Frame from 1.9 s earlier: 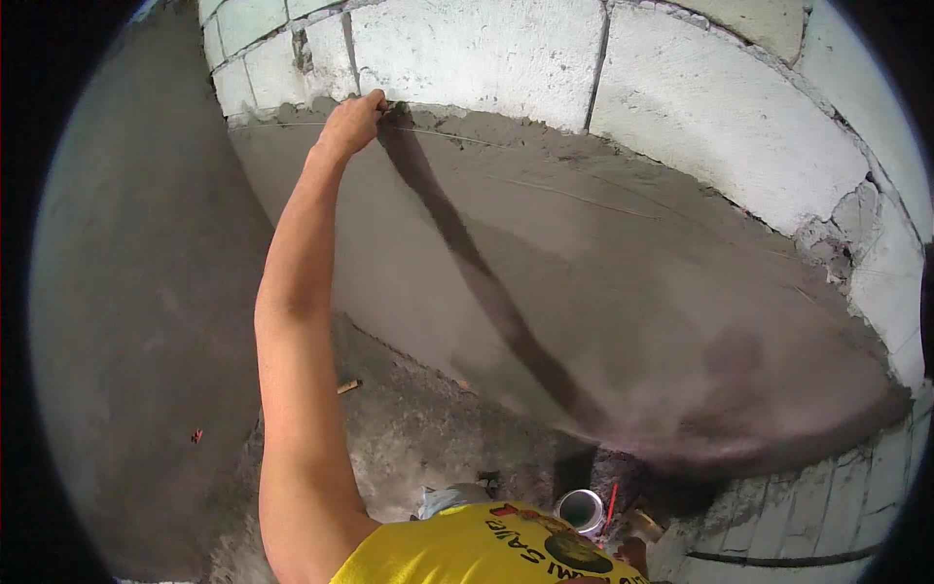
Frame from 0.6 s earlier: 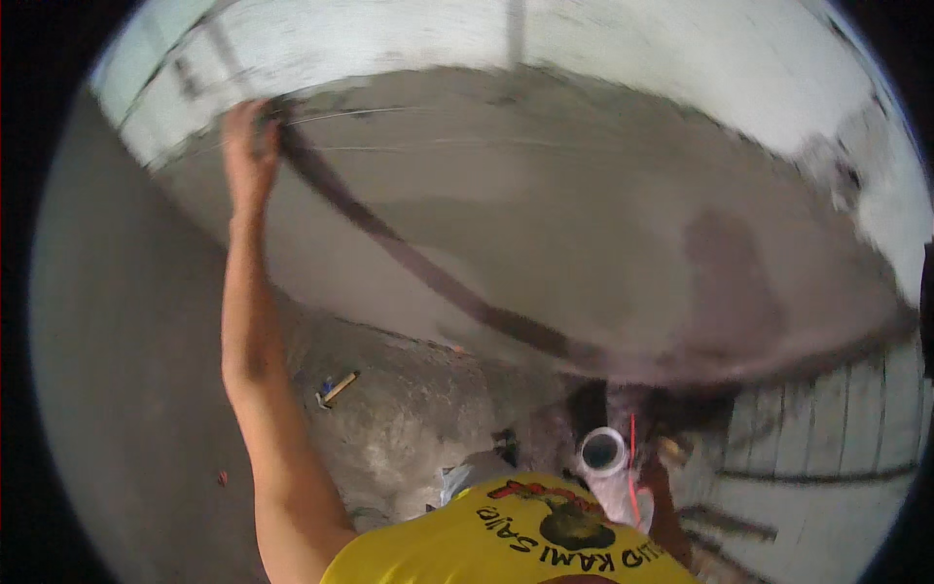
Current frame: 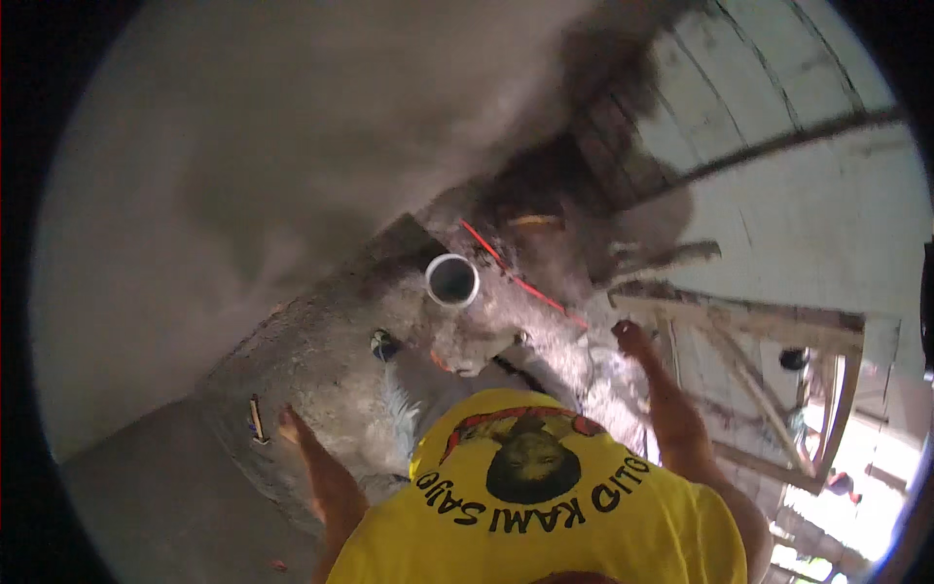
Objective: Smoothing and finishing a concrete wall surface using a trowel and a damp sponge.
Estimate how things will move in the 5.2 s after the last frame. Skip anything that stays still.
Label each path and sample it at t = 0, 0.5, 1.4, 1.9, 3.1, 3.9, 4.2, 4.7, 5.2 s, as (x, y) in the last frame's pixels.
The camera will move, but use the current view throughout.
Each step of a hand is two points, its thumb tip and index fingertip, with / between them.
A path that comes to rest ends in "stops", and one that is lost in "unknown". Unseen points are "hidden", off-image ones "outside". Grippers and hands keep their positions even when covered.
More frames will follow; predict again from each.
rectangular trowel with yellowish handle: (536, 225) (536, 225) (514, 220) (522, 206) (505, 182) (549, 56) (593, 44) (596, 20) (538, 29)
teal sponge: hidden (453, 278) (453, 278) hidden (505, 189) (447, 238) (434, 268) (444, 289) (458, 310)
left hand: (280, 406)/(276, 411) (470, 386)/(461, 377) (455, 296)/(440, 287) (456, 290)/(442, 282) (508, 186)/(500, 171) (443, 236)/(417, 231) (426, 264)/(406, 266) (438, 287)/(419, 280) (457, 308)/(444, 308)
right hand: (609, 322)/(610, 325) (598, 370)/(601, 369) (535, 217)/(533, 216) (533, 216)/(526, 211) (486, 197)/(479, 192) (544, 50)/(544, 40) (592, 37)/(588, 28) (597, 1)/outside (540, 42)/(537, 27)

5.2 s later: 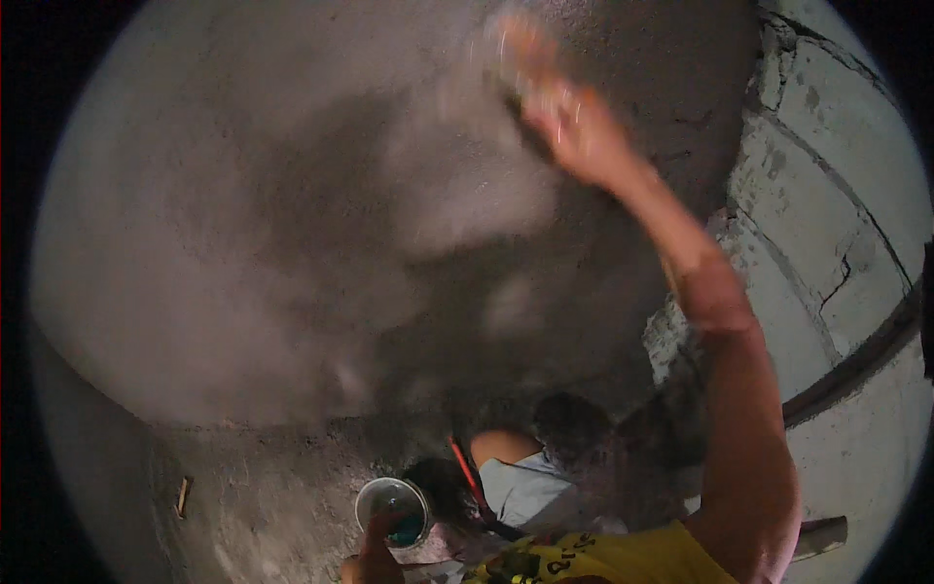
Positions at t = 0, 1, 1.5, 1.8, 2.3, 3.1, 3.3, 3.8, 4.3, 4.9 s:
rectangular trowel with yellowish handle: (537, 91) (700, 167) (666, 172) (575, 248) (665, 149) (382, 191) (484, 188) (465, 154) (462, 150) (378, 174)
teal sponge: (403, 531) (428, 503) (413, 512) (411, 513) (442, 495) (376, 389) (377, 468) (424, 494) (432, 502) (426, 511)
left hand: (407, 528)/(397, 518) (421, 529)/(407, 520) (425, 513)/(411, 504) (421, 516)/(407, 506) (446, 497)/(442, 480) (380, 374)/(357, 353) (379, 452)/(362, 435) (433, 497)/(425, 474) (442, 500)/(427, 477) (433, 511)/(423, 488)
right hand: (540, 112)/(543, 93) (704, 136)/(695, 142) (663, 154)/(661, 158) (563, 271)/(562, 242) (675, 166)/(671, 154) (372, 221)/(376, 184) (496, 218)/(490, 184) (476, 178)/(467, 156) (452, 176)/(459, 155) (394, 167)/(402, 154)

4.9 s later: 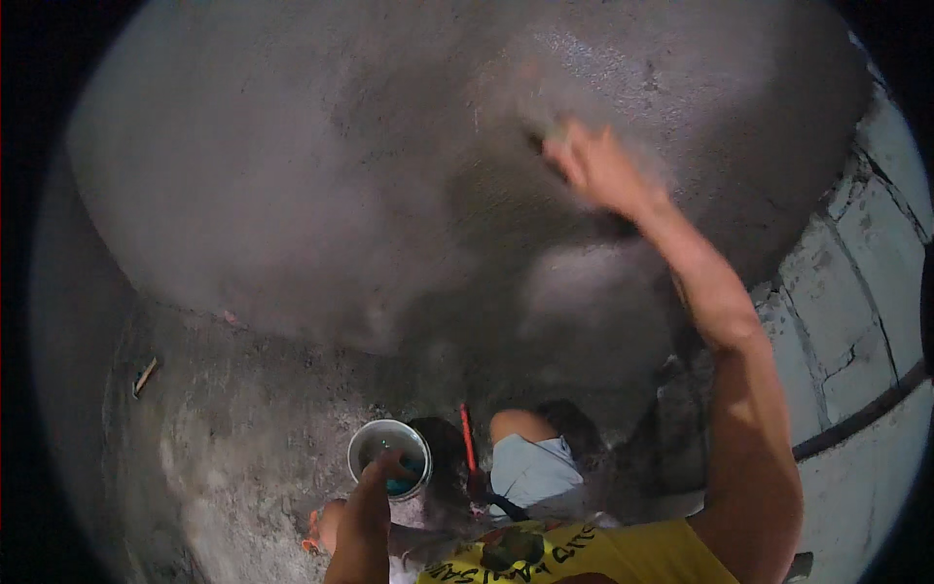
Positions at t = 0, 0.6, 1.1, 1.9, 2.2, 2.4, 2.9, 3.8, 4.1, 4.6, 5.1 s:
rectangular trowel with yellowish handle: (558, 134) (651, 226) (654, 206) (682, 112) (614, 107) (706, 65) (611, 43) (672, 138) (638, 180) (597, 132) (657, 153)
teal sponge: (404, 474) (410, 469) (406, 468) (409, 465) (396, 474) (398, 470) (397, 472) (404, 471) (391, 470) (352, 443) (385, 367)
left hand: (413, 476)/(406, 451) (421, 480)/(419, 455) (421, 470)/(402, 443) (424, 470)/(408, 441) (408, 475)/(389, 446) (419, 474)/(401, 439) (399, 473)/(391, 452) (415, 471)/(401, 453) (406, 474)/(395, 456) (371, 452)/(370, 432) (407, 382)/(392, 354)
right hand: (581, 137)/(584, 130) (646, 246)/(646, 212) (643, 227)/(648, 201) (677, 123)/(675, 111) (626, 98)/(622, 89) (716, 44)/(709, 54) (623, 13)/(625, 15) (667, 152)/(671, 127) (608, 192)/(615, 168) (586, 131)/(601, 116) (660, 144)/(668, 140)

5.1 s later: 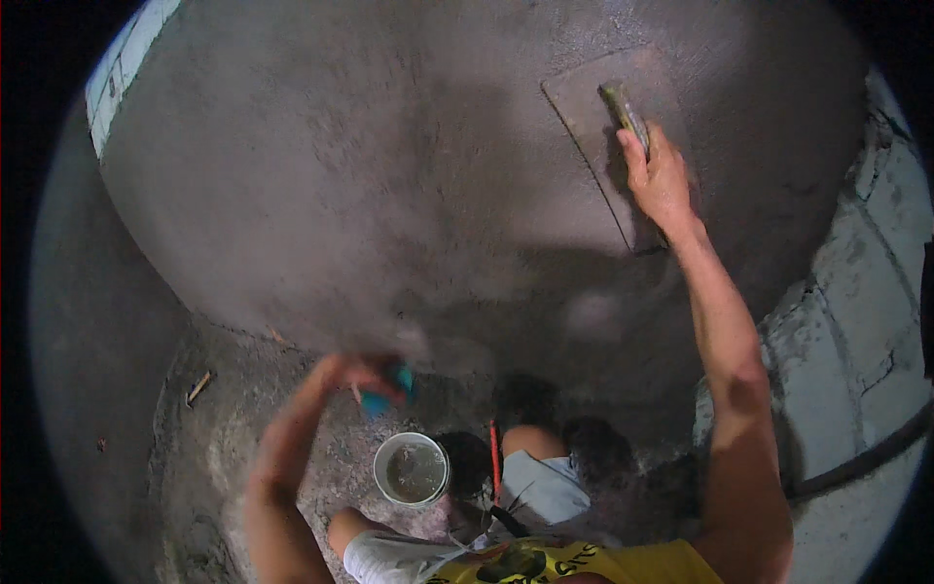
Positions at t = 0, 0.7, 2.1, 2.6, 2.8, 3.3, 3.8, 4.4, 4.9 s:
rectangular trowel with yellowish handle: (625, 143) (489, 97) (517, 60) (635, 86) (581, 23) (474, 351) (444, 427) (455, 395) (358, 115)
teal sponge: (385, 388) (416, 384) (404, 475) (418, 475) (418, 478) (435, 469) (372, 458) (381, 470) (425, 475)
left hand: (402, 402)/(396, 376) (431, 383)/(412, 356) (426, 471)/(419, 455) (427, 478)/(416, 458) (433, 480)/(422, 459) (438, 481)/(426, 462) (385, 470)/(384, 444) (394, 484)/(395, 452) (433, 484)/(429, 462)
right hand: (622, 132)/(636, 127) (469, 70)/(492, 68) (532, 20)/(559, 27) (621, 68)/(627, 69) outside (440, 373)/(448, 358) (409, 447)/(424, 440) (424, 436)/(431, 429) (322, 99)/(336, 76)

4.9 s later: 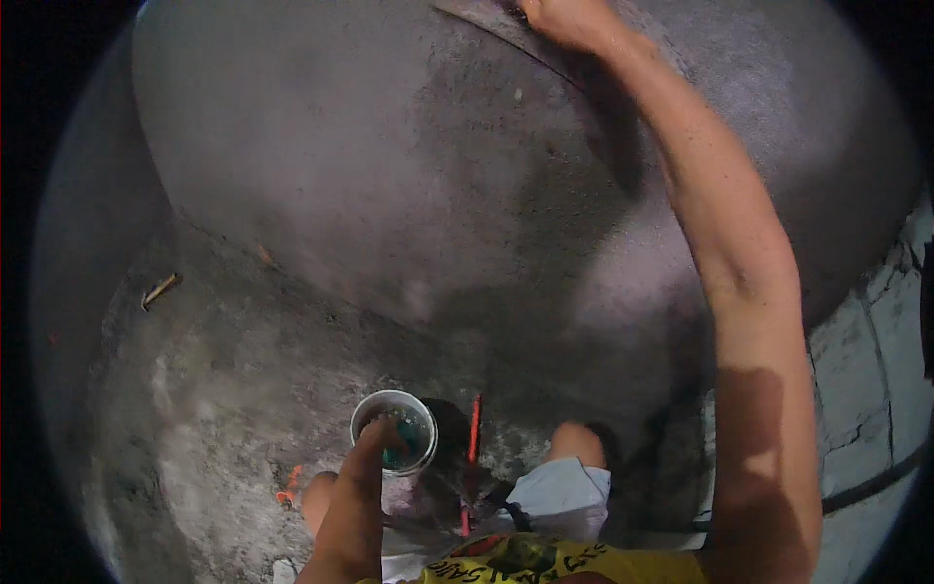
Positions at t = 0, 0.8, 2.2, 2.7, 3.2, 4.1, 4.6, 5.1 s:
rectangular trowel with yellowish handle: (533, 26) (697, 80) (539, 15) (485, 58) (501, 126) (741, 13) outside (645, 30)
teal sponge: (400, 441) (384, 384) (400, 439) (396, 446) (393, 446) (411, 431) (408, 437) (395, 454)
left hand: (408, 453)/(405, 427) (402, 400)/(399, 384) (411, 451)/(394, 423) (414, 451)/(400, 420) (406, 451)/(392, 423) (409, 452)/(401, 419) (417, 452)/(410, 421) (399, 462)/(393, 433)
right hand: outside (709, 34)/(709, 40) outside (482, 47)/(494, 29) (491, 106)/(497, 81) outside outside outside

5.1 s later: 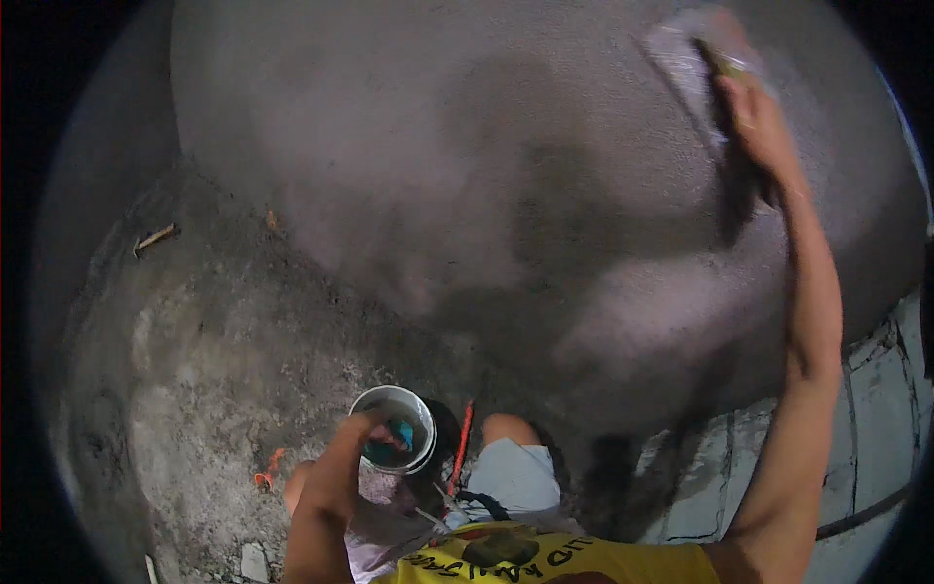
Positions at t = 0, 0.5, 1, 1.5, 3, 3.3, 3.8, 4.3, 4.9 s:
rectangular trowel with yellowish handle: (722, 99) (719, 152) (695, 235) (780, 267) (624, 241) (548, 246) (613, 256) (628, 323) (666, 210)
teal sponge: (390, 439) (389, 431) (389, 430) (540, 237) (384, 410) (396, 419) (389, 419) (389, 414) (384, 410)
left hand: (394, 448)/(390, 418) (396, 442)/(386, 415) (403, 446)/(386, 428) (573, 265)/(551, 229) (403, 420)/(367, 390) (416, 422)/(387, 392) (417, 431)/(386, 404) (419, 420)/(392, 393) (417, 418)/(384, 383)
right hand: (732, 68)/(729, 65) (728, 135)/(731, 113) (678, 231)/(693, 198) (814, 273)/(806, 261) (599, 240)/(601, 210) (536, 243)/(545, 208) (592, 257)/(598, 230) (623, 334)/(634, 306) (640, 224)/(653, 198)

